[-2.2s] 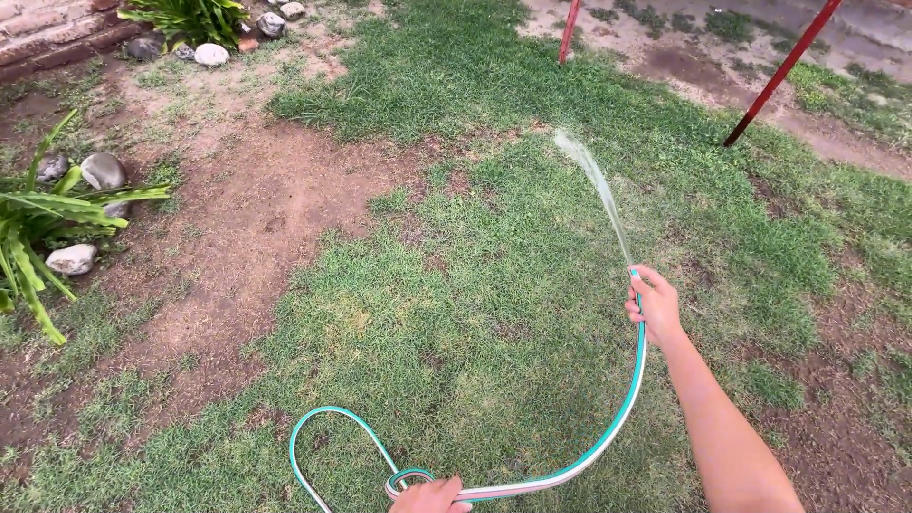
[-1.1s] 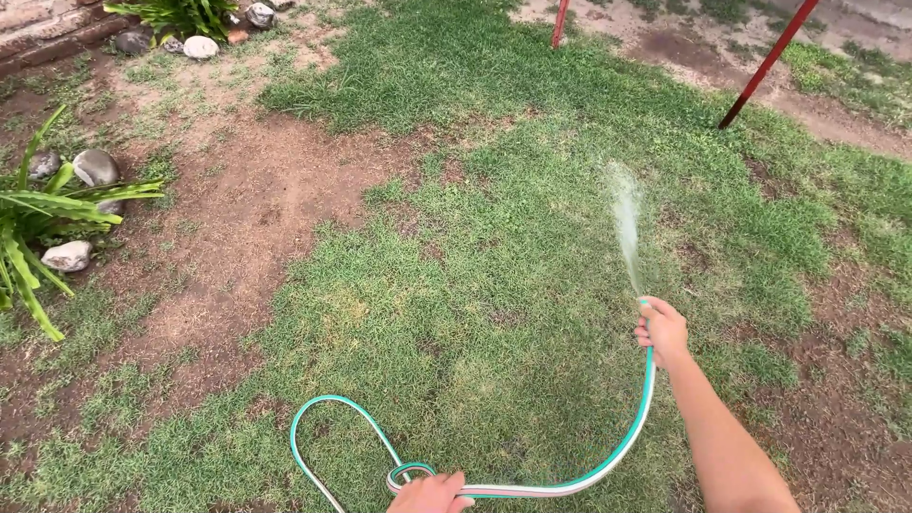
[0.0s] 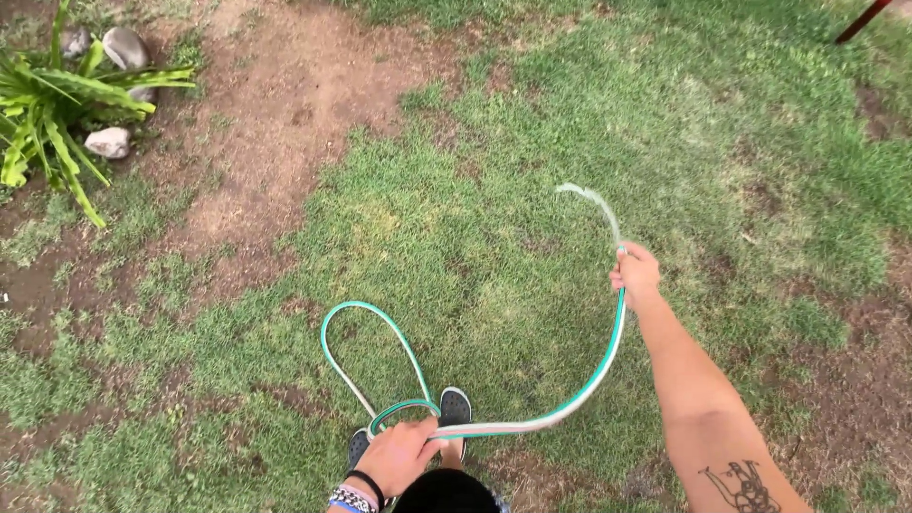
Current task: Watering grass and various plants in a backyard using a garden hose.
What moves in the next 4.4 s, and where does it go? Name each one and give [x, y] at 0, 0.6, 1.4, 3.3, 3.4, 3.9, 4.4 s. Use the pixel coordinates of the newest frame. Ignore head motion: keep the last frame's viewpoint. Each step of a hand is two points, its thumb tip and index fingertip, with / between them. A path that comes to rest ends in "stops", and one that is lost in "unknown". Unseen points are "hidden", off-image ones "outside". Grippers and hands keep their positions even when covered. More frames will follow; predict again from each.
green and white garden hose: [579, 399] [570, 367] [573, 341] [197, 274] [188, 278] [186, 279] [247, 218]
left hand: [442, 439]/[435, 426] [443, 422]/[429, 422] [445, 412]/[436, 405] [175, 434]/[170, 437] [167, 446]/[169, 453] unknown
right hand: [622, 252]/[617, 239] [635, 201]/[630, 185] [632, 155]/[627, 139] [102, 12]/outside [79, 25]/[59, 8] [84, 57]/[65, 42] [189, 69]/[184, 61]

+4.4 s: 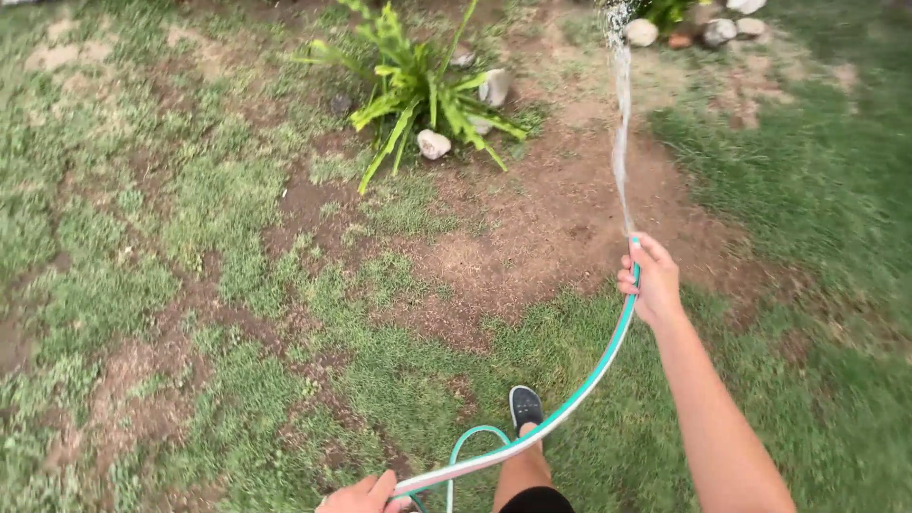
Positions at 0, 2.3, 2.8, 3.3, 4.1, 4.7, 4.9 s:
green and white garden hose: [570, 405] [586, 208] [571, 157] [559, 117] [530, 79] [530, 71] [530, 68]
right hand: [630, 246]/[630, 236] [555, 135]/[553, 133] [545, 87]/[543, 86] [520, 44]/[512, 44] [498, 2]/outside outside outside

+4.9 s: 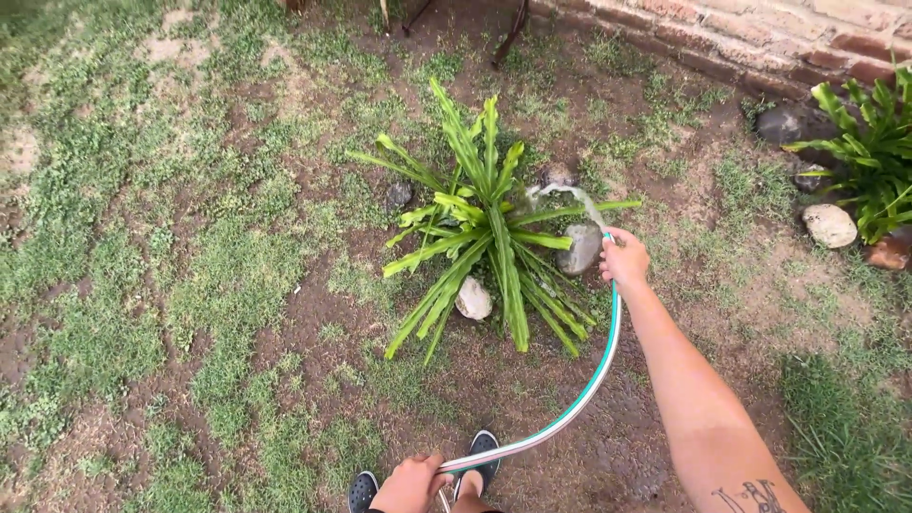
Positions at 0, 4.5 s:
green and white garden hose: [583, 400] outside
right hand: [605, 242]/[604, 227] outside

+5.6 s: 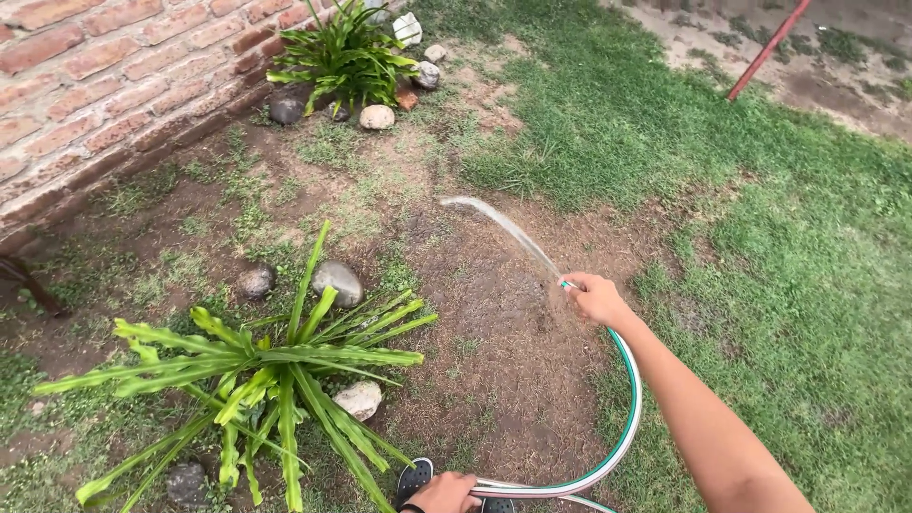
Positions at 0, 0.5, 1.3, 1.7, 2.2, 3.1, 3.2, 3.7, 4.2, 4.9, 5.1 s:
green and white garden hose: [626, 442] [615, 415] [602, 390] [593, 382] [575, 367] [555, 351] [555, 351] [539, 367] [517, 363] [526, 360] [536, 363]
left hand: [473, 504]/[472, 503] [482, 497]/[469, 495] [483, 489]/[469, 487] [482, 489]/[470, 486] [478, 481]/[466, 484] [476, 479]/[466, 481] [476, 479]/[466, 481] [473, 488]/[464, 487] [471, 489]/[463, 497] stops
right hand: [568, 288]/[555, 282] [561, 258]/[549, 253] [550, 231]/[538, 227] [525, 233]/[516, 229] [496, 218]/[485, 217] [485, 197]/[473, 193] [485, 195]/[473, 193] [446, 221]/[436, 216] [397, 234]/[388, 235] [403, 243]/[394, 244] [411, 260]/[401, 261]

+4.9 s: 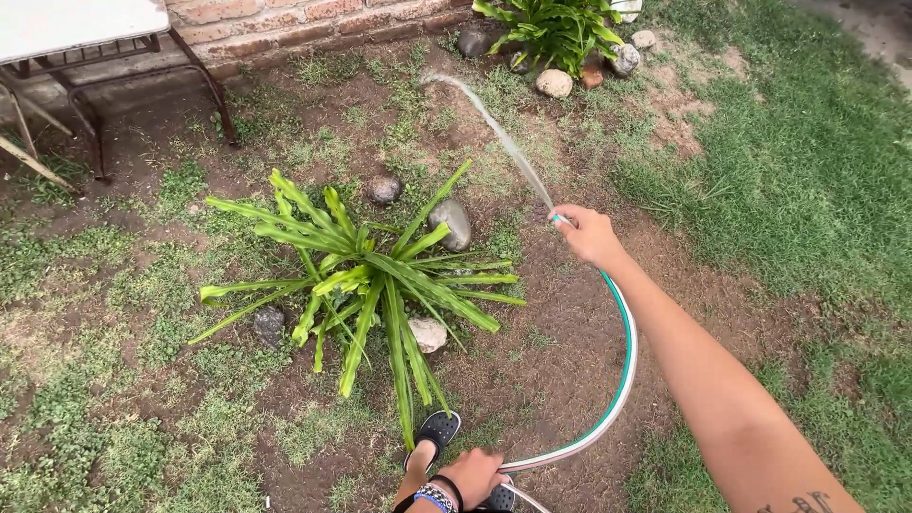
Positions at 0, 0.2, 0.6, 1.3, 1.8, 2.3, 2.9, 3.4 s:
green and white garden hose: [623, 393] [632, 402] [635, 406] [654, 421] [660, 430] [658, 430] [651, 425] [673, 457]
left hand: [507, 477]/[496, 476] [506, 480]/[497, 477] [507, 482]/[498, 478] [506, 484]/[498, 481] [506, 486]/[499, 483] [511, 488]/[501, 487] [513, 492]/[500, 489] [513, 504]/[501, 499]
right hand: [557, 222]/[547, 219] [556, 242]/[544, 238] [556, 246]/[544, 248] [586, 264]/[572, 263] [598, 267]/[586, 267] [614, 251]/[600, 248] [624, 233]/[611, 228] [644, 272]/[631, 267]

